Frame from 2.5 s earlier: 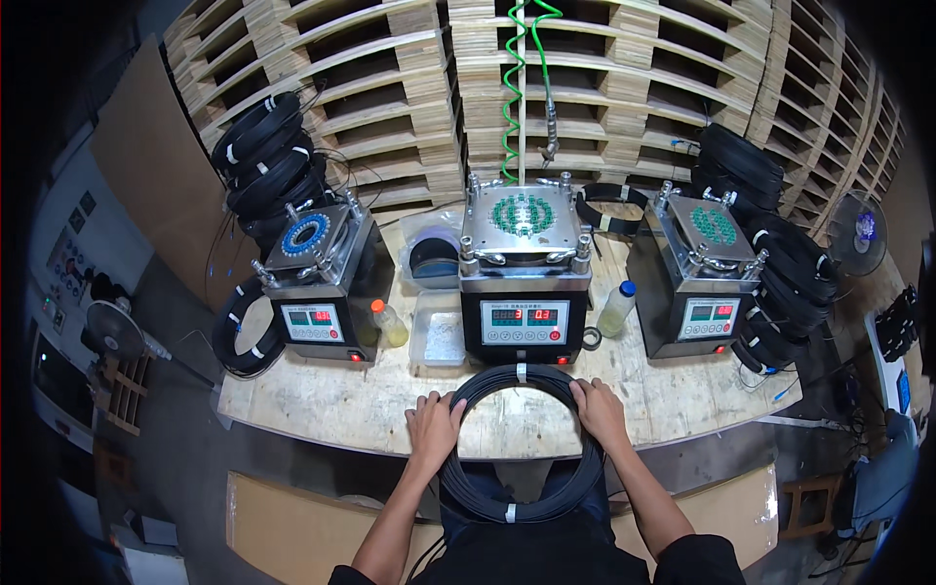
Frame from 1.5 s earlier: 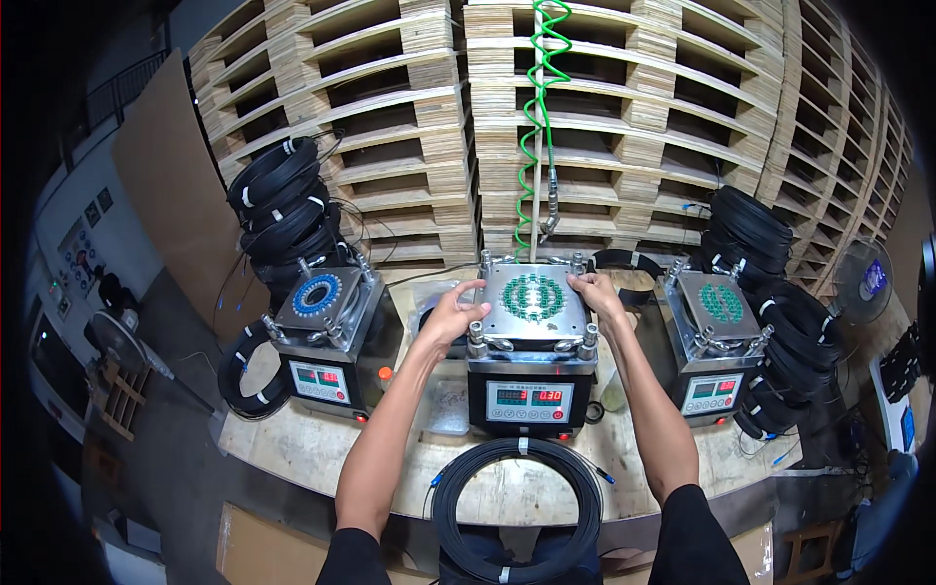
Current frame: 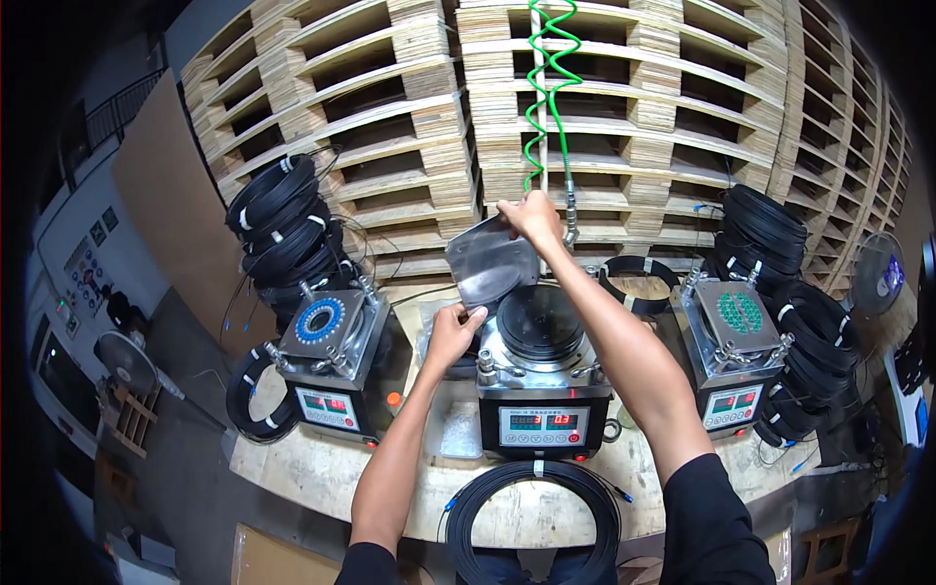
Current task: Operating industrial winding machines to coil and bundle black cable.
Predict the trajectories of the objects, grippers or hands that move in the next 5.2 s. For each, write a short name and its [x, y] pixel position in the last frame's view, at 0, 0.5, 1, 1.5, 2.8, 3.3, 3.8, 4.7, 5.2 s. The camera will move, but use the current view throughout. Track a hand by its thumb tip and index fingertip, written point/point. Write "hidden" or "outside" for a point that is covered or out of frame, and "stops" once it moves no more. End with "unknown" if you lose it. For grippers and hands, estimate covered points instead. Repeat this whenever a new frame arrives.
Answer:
metal spray gun with green hose: [570, 222] [569, 218] [596, 225] [569, 308] [569, 283] [603, 272] [620, 299] [660, 326] [617, 324]
black round polishing pad: [540, 317] [540, 317] [540, 317] [540, 317] [540, 317] [540, 317] [540, 317] [553, 315] [521, 273]
left hand: [484, 309]/[477, 318] [492, 311]/[485, 322] [488, 308]/[482, 317] [482, 305]/[479, 317] [482, 306]/[477, 319] [482, 308]/[479, 320] [478, 306]/[472, 316] [545, 342]/[563, 328] [501, 303]/[514, 261]
right hand: [501, 202]/[513, 221] [563, 226]/[572, 199] [588, 219]/[591, 222] [550, 311]/[549, 291] [552, 272]/[547, 259] [581, 277]/[577, 264] [596, 304]/[593, 289] [621, 331]/[619, 307] [576, 332]/[573, 311]

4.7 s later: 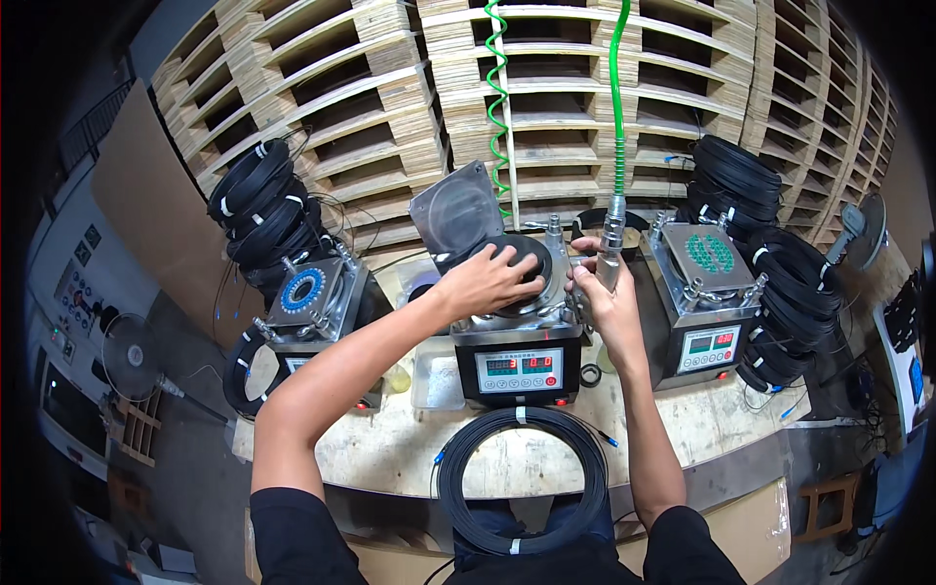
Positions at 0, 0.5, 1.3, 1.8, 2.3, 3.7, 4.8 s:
metal spray gun with green hose: [608, 256] [563, 256] [553, 222] [524, 205] [539, 229] [540, 163] [524, 168]
black round polishing pad: [518, 263] [482, 225] [477, 225] [479, 223] [487, 217] [507, 267] [507, 267]
plastic bottle with blue cap: [605, 358] [605, 358] [605, 358] [605, 358] [605, 358] [605, 358] [619, 338]
left hand: [512, 289]/[529, 275] [466, 255]/[474, 214] [469, 248]/[470, 217] [465, 231]/[467, 208] [471, 221]/[480, 199] [439, 256]/[422, 250] [442, 263]/[445, 269]
right hand: [577, 268]/[575, 246] [535, 273]/[531, 253] [553, 232]/[551, 218] [522, 210]/[523, 196] [541, 230]/[542, 214] [526, 153]/[541, 161] [599, 349]/[623, 325]

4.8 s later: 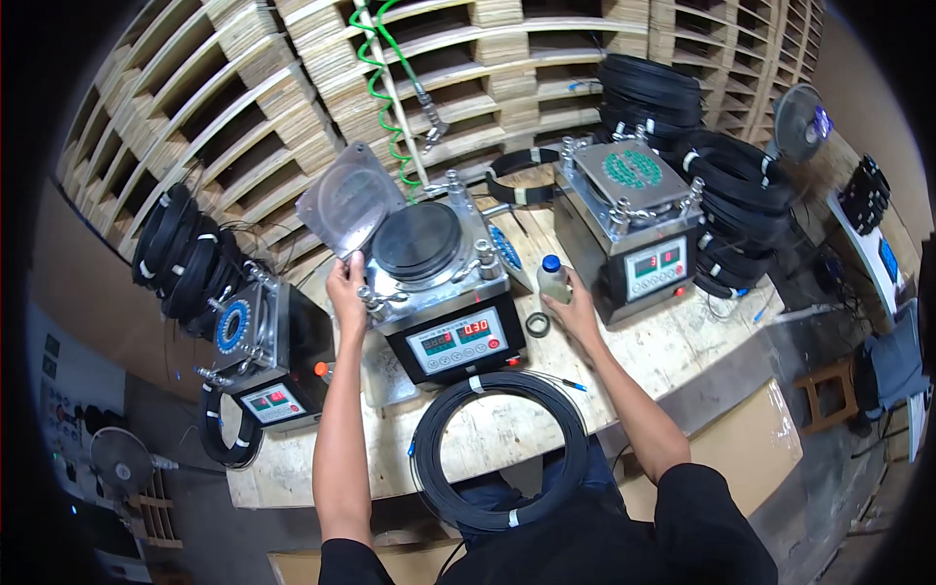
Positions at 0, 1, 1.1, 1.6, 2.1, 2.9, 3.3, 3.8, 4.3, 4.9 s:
square metal plate with green connectors: [351, 200] [347, 204] [348, 205] [349, 203] [355, 201] [352, 200] [353, 199] [356, 205] [382, 197] [410, 231]
plastic bottle with blue cap: [554, 282] [325, 261] [328, 247] [372, 242] [390, 203] [557, 285] [550, 296] stops
left hand: [356, 253]/[362, 259] [370, 250]/[372, 258] [372, 250]/[374, 257] [367, 251]/[370, 257] [372, 249]/[375, 256] [364, 252]/[369, 259] [372, 249]/[375, 260] [374, 248]/[377, 255] [388, 255]/[378, 225] [376, 249]/[372, 231]
right hand: [542, 297]/[562, 265] [378, 218]/[385, 215] [379, 207]/[384, 204] [428, 194]/[431, 194] [424, 167]/[421, 166] [548, 289]/[567, 262] [546, 262]/[560, 228] [313, 156]/[338, 168] [416, 154]/[420, 156] [462, 212]/[461, 190]

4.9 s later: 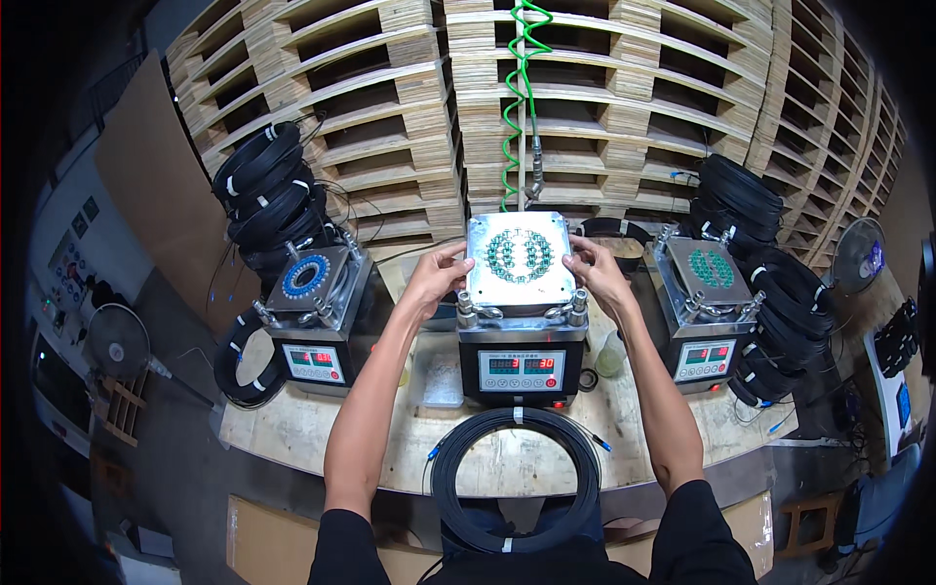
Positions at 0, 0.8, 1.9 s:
black cable coil with white ties: [515, 480] [515, 480] [476, 475]
left hand: [475, 261]/[473, 244] [466, 275]/[462, 263] [422, 442]/[404, 421]
right hand: [563, 257]/[564, 237] [577, 273]/[578, 258] [520, 422]/[532, 396]

